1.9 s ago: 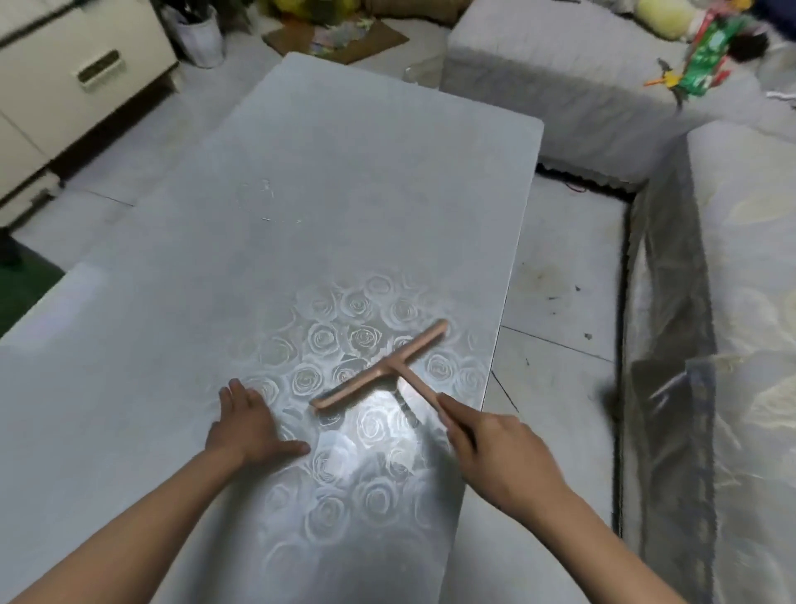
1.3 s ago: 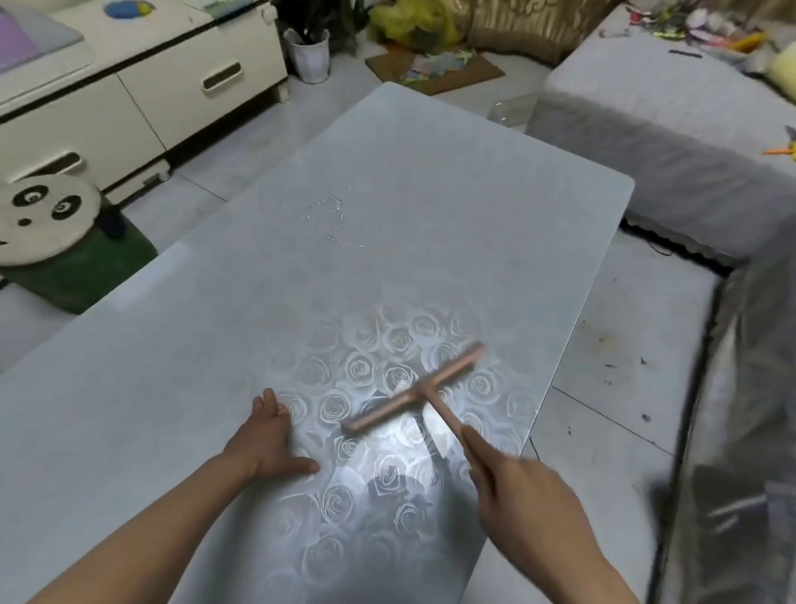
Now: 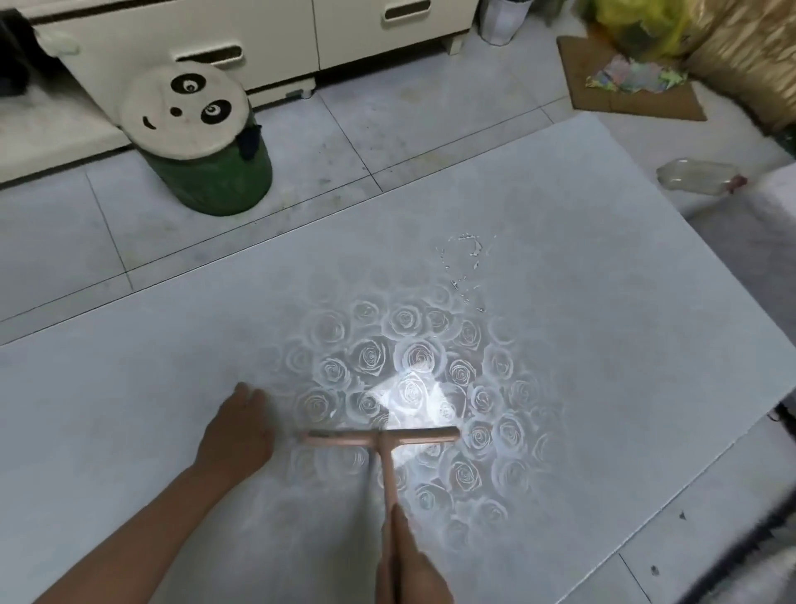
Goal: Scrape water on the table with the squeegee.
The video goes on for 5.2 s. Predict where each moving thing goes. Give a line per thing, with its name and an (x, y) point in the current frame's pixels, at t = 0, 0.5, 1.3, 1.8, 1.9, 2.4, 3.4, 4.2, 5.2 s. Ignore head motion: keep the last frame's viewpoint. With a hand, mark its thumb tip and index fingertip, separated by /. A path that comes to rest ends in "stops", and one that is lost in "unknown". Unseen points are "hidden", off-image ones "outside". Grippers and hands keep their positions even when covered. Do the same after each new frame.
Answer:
pink squeegee: (384, 442) (334, 376) (371, 275) (463, 411) (464, 356) (569, 446) (675, 487) (532, 350) (512, 330)
left hand: (263, 427)/(258, 396) (248, 438)/(247, 393) (226, 453)/(245, 403) (299, 430)/(289, 384) (321, 422)/(315, 376) (415, 429)/(410, 384) (526, 454)/(507, 417) (443, 403)/(435, 372) (389, 378)/(379, 351)
right hand: (373, 528)/(404, 467) (314, 448)/(340, 383) (350, 310)/(363, 298) (473, 482)/(469, 458) (465, 421)/(459, 409) (632, 568)/(624, 524) (723, 590)/(716, 547) (570, 400)/(549, 379) (551, 390)/(536, 379)

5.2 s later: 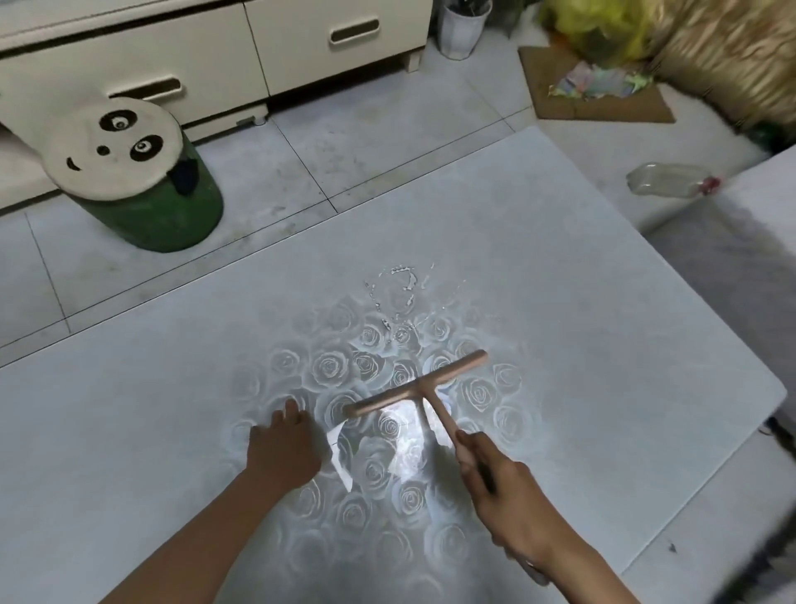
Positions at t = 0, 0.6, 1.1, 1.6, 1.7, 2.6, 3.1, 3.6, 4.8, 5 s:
pink squeegee: (424, 387) (525, 346) (527, 307) (658, 296) (622, 283) (535, 246) (494, 236) (519, 256) hidden hidden
left hand: (307, 439)/(301, 406) (403, 418)/(385, 384) (436, 419)/(419, 385) (482, 375)/(459, 341) (489, 360)/(459, 331) (485, 354)/(450, 348) (458, 361)/(439, 347) (458, 361)/(431, 335) unknown
right hand: (466, 460)/(450, 447) (585, 393)/(566, 381) (580, 341)/(562, 336) (735, 317)/(716, 313) (698, 304)/(677, 301) (613, 229)/(592, 224) (568, 200)/(538, 206) (597, 233)/(560, 234) unknown

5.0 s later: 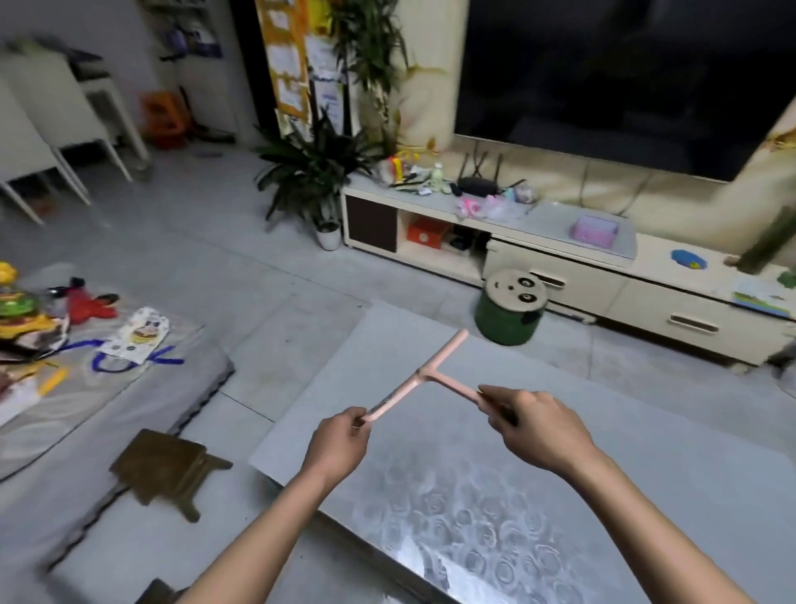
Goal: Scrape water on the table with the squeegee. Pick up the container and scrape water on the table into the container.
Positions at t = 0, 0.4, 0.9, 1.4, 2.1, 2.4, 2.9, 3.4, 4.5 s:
pink squeegee: (427, 374) (249, 316) (195, 241) (226, 178) (288, 128) (345, 123) (438, 111) (518, 113) (608, 192)
left hand: (359, 419)/(359, 407) (209, 363)/(213, 365) (172, 287)/(175, 292) (208, 216)/(206, 215) (271, 153)/(269, 151) (331, 142)/(327, 140) (421, 132)/(418, 131) (500, 133)/(500, 132) (581, 208)/(571, 215)
right hand: (478, 399)/(475, 393) (298, 342)/(297, 333) (232, 253)/(238, 250) (246, 189)/(256, 192) (295, 140)/(305, 144) (354, 131)/(363, 134) (441, 122)/(447, 126) (517, 122)/(522, 127) (596, 193)/(600, 199)

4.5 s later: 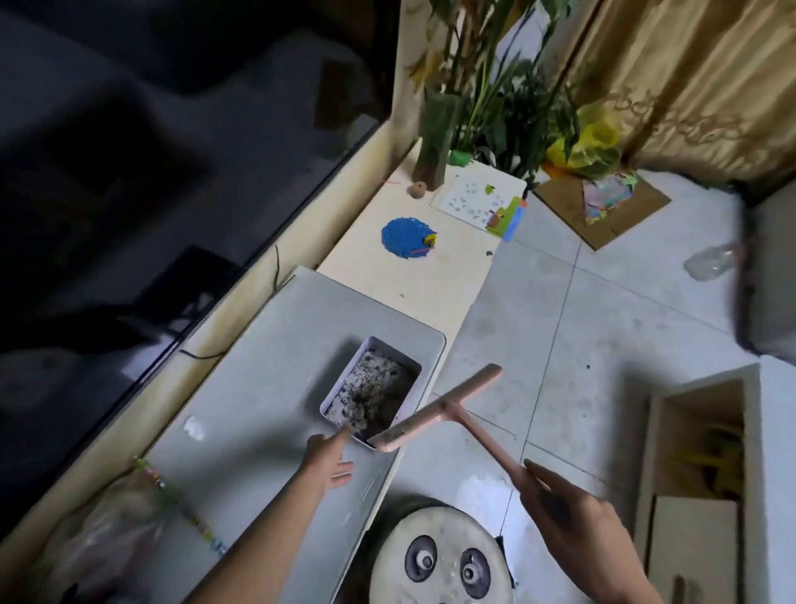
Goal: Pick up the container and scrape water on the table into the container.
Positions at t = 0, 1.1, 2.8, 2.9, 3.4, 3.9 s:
pink squeegee: (449, 408) (673, 527) outside outside outside outside
purple rectangular container: (371, 392) (467, 423) (721, 519) stops
left hand: (353, 425)/(341, 441) (448, 490)/(454, 481) (723, 564)/(744, 563) (725, 565)/(743, 561) (733, 570)/(739, 561) (734, 567)/(734, 553)
right hand: (516, 493)/(516, 472) outside outside outside outside outside

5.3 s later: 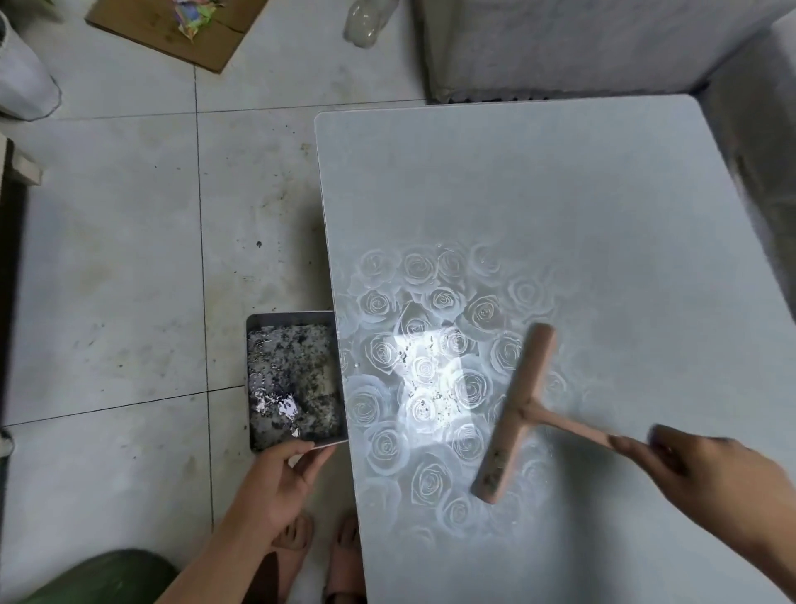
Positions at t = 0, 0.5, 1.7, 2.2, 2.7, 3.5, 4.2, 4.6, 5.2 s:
pink squeegee: (527, 410) (492, 365) (388, 236) (335, 218) (332, 177) (430, 163) (381, 160) (338, 148) (483, 238)
purple rectangular container: (296, 381) (297, 376) (289, 321) (282, 253) (286, 234) (281, 221) (282, 198) (281, 196) (259, 202)
left hand: (313, 447)/(315, 432) (316, 442)/(317, 425) (298, 384)/(299, 364) (293, 309)/(292, 290) (302, 288)/(302, 267) (292, 275)/(289, 258) (295, 247)/(293, 231) (296, 253)/(300, 234) (246, 266)/(259, 244)
right hand: (597, 426)/(648, 457) (571, 386)/(629, 412) (465, 276)/(495, 299) (415, 220)/(431, 234) (399, 185)/(420, 204) (487, 205)/(496, 224) (476, 164)/(453, 155) (408, 158)/(393, 150) (521, 332)/(522, 311)

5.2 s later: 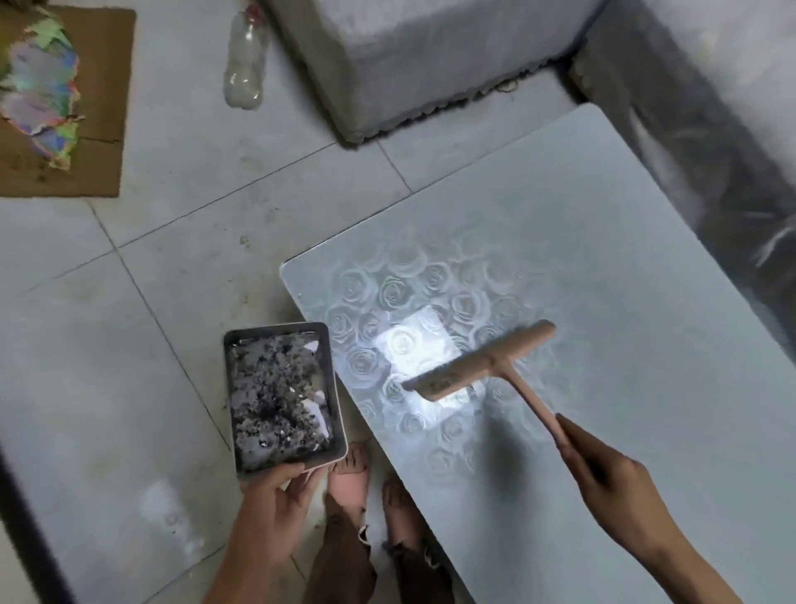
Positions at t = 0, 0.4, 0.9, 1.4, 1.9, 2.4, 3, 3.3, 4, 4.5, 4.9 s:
pink squeegee: (496, 360) (616, 515) (642, 560) outside (688, 550) (663, 505) (666, 464) (509, 380) (482, 405) (633, 372) (753, 424)
purple rectangular container: (284, 399) (419, 404) (537, 465) (547, 465) (502, 424) (435, 397) (424, 409) (384, 439) (339, 442) (395, 428) (451, 396)
left hand: (304, 468)/(304, 439) (405, 487)/(415, 463) (509, 532)/(505, 509) (520, 532)/(515, 509) (479, 494)/(480, 476) (416, 463)/(421, 437) (401, 479)/(423, 448) (365, 509)/(382, 495) (328, 518)/(332, 488) (370, 496)/(378, 497) (426, 451)/(434, 447)
right hand: (568, 455)/(556, 423) outside outside outside outside/(741, 576) (735, 559)/(707, 513) (749, 509)/(712, 464) (571, 414)/(533, 381) (557, 452)/(512, 406) (702, 451)/(685, 412) outside

